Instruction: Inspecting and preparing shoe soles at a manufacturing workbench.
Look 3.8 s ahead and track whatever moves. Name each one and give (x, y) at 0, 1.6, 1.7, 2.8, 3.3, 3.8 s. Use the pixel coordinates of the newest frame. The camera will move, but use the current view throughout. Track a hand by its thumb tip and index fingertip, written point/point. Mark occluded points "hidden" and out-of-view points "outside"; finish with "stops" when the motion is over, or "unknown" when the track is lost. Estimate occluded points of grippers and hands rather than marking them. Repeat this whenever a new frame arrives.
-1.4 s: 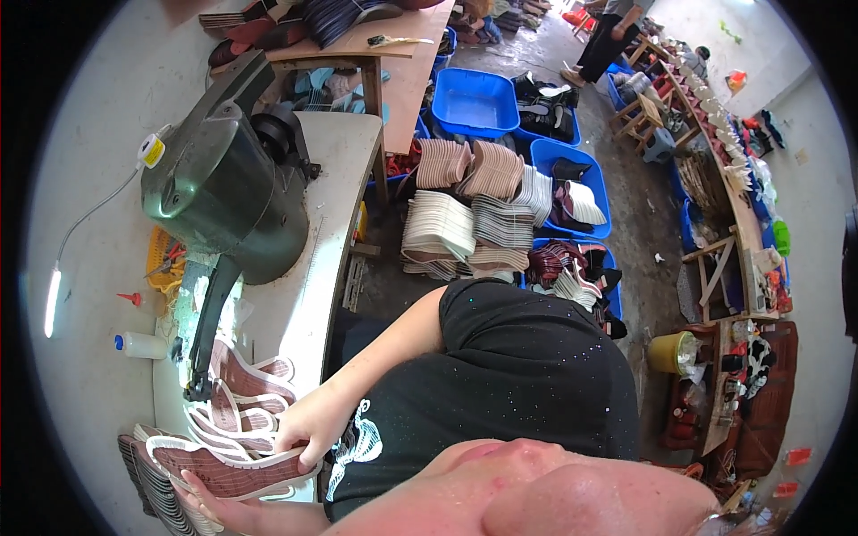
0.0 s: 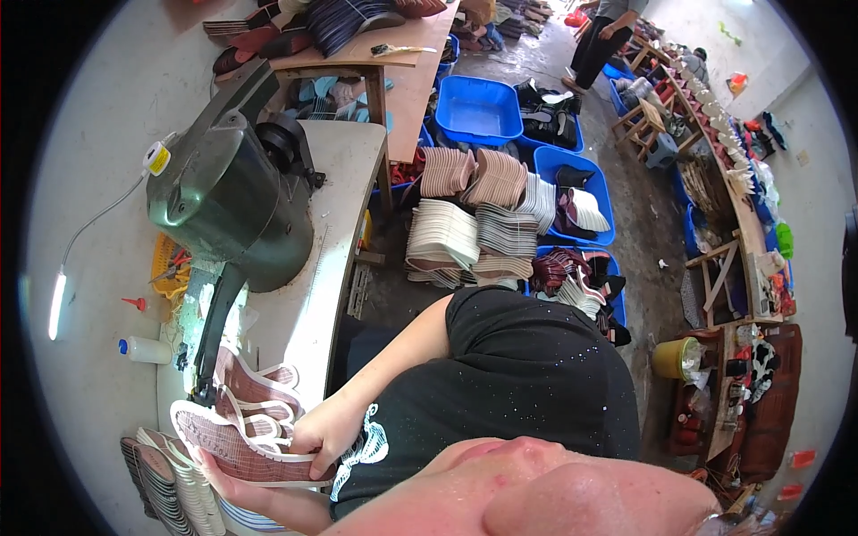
mauve shoe upper with white trim: (245, 454) (223, 514) (223, 514) (230, 514) (229, 508) (225, 516)
left hand: (191, 455)/(185, 422) (193, 519)/(183, 500) (193, 519)/(182, 500) (190, 525)/(177, 501) (189, 521)/(169, 495) (196, 532)/(184, 507)
right hand: (320, 478)/(316, 469) (399, 114)/(334, 104) (390, 116)/(327, 110) (304, 168)/(256, 175) unknown

